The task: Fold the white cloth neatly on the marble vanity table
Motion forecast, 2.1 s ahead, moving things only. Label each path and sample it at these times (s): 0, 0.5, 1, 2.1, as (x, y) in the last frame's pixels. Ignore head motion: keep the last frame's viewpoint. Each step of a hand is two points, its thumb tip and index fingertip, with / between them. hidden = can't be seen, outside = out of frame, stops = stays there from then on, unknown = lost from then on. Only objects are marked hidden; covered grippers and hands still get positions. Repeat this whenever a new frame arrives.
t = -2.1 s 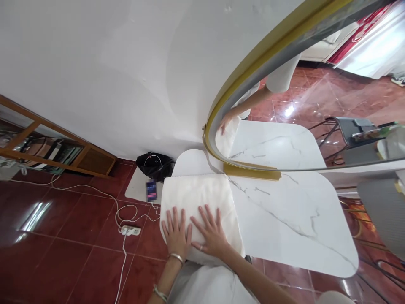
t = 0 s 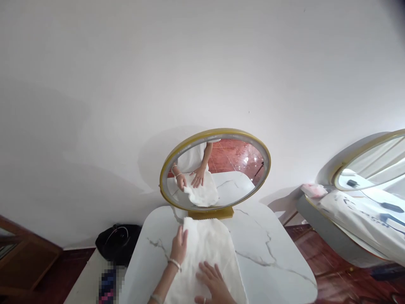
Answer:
white cloth with zigzag edges: (208, 262) (205, 231) (213, 166) (219, 159)
right hand: (194, 302)/(194, 276) (216, 235)/(220, 212) (221, 158)/(234, 145) (216, 137)/(222, 125)

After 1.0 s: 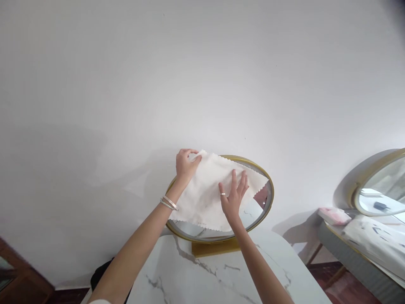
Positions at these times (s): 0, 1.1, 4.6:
white cloth with zigzag edges: (214, 192) (220, 185) (216, 175)
left hand: (199, 156)/(197, 153) (204, 153)/(204, 161) (177, 188)/(173, 184)
right hand: (222, 184)/(234, 170) (215, 164)/(220, 152) unknown

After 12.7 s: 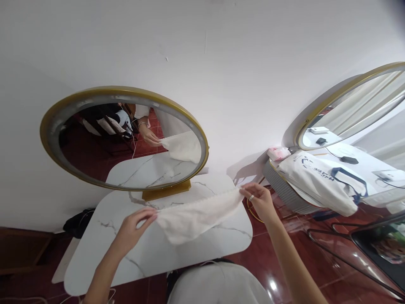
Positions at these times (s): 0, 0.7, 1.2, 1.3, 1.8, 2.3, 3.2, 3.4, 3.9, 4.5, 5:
white cloth with zigzag edges: (197, 216) (217, 216) (215, 213) (215, 210) (212, 212) (210, 201) (212, 195) (212, 205) (212, 193) (214, 213) (204, 218)
left hand: (158, 214)/(157, 217) (155, 234)/(154, 242) (187, 193)/(189, 188) (189, 195)/(190, 188) (199, 189)/(196, 181) (198, 177)/(195, 179) (204, 188)/(205, 181) (211, 213)/(209, 199) (211, 199)/(208, 189) (214, 232)/(209, 214) (201, 237)/(198, 220)
right hand: (240, 189)/(242, 189) (290, 214)/(294, 204) (231, 176)/(235, 176) (229, 175)/(231, 174) (209, 189)/(209, 180) (205, 177)/(207, 173) (217, 179)/(219, 174) (222, 201)/(223, 189) (223, 190)/(223, 183) (227, 226)/(228, 209) (216, 234)/(219, 215)

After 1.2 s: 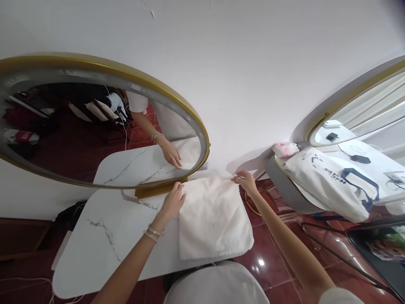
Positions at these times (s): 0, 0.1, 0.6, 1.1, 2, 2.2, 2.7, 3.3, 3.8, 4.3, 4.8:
white cloth with zigzag edges: (213, 216) (214, 211) (210, 211) (208, 199) (210, 193) (211, 204) (211, 192) (212, 213) (202, 219) (194, 221) (169, 226)
left hand: (184, 193)/(186, 187) (186, 195)/(187, 186) (197, 187)/(193, 177) (196, 173)/(193, 175) (202, 186)/(203, 178) (210, 213)/(207, 198) (209, 197)/(206, 187) (211, 233)/(206, 214) (198, 238)/(195, 221) (179, 200)/(172, 189) (176, 200)/(178, 189)
right hand: (233, 175)/(237, 175) (230, 174)/(233, 172) (208, 187)/(208, 176) (204, 174)/(206, 168) (217, 176)/(218, 170) (221, 200)/(222, 188) (223, 188)/(223, 180) (225, 227)/(228, 209) (214, 236)/(217, 216) (204, 229)/(204, 212) unknown

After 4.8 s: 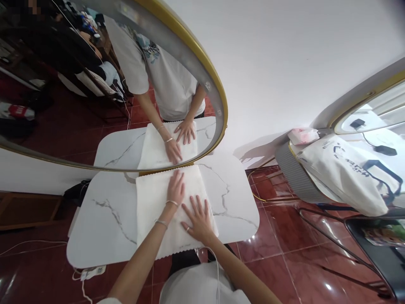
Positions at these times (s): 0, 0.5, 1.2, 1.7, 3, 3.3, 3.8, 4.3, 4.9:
white cloth with zigzag edges: (174, 209) (168, 211) (165, 211) (130, 219) (121, 214) (125, 200) (122, 198) (119, 222) (112, 210)
left hand: (181, 184)/(182, 173) (187, 186)/(185, 172) (193, 189)/(194, 175) (162, 194)/(163, 180) (122, 201)/(113, 190) (123, 189)/(115, 178) (115, 198)/(107, 188) (111, 231)/(102, 219) (104, 221)/(95, 210)

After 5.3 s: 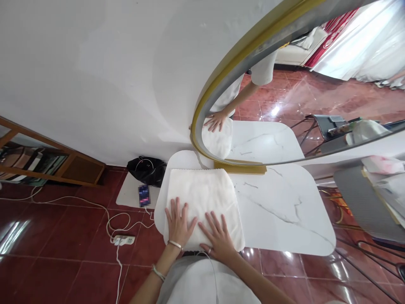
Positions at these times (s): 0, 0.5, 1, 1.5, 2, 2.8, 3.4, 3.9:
white cloth with zigzag edges: (202, 208) (193, 192) (185, 205) (199, 202) (296, 133) (304, 104) (360, 83) (302, 94)
left hand: (193, 215)/(187, 202) (185, 179)/(180, 168) (157, 183)/(153, 185) (201, 193)/(196, 179) unknown
right hand: (200, 245)/(198, 223) (201, 199)/(201, 185) (192, 217)/(192, 199) (200, 218)/(197, 208) (365, 145)/(285, 124) (265, 75)/(297, 1) outside (283, 5)/outside

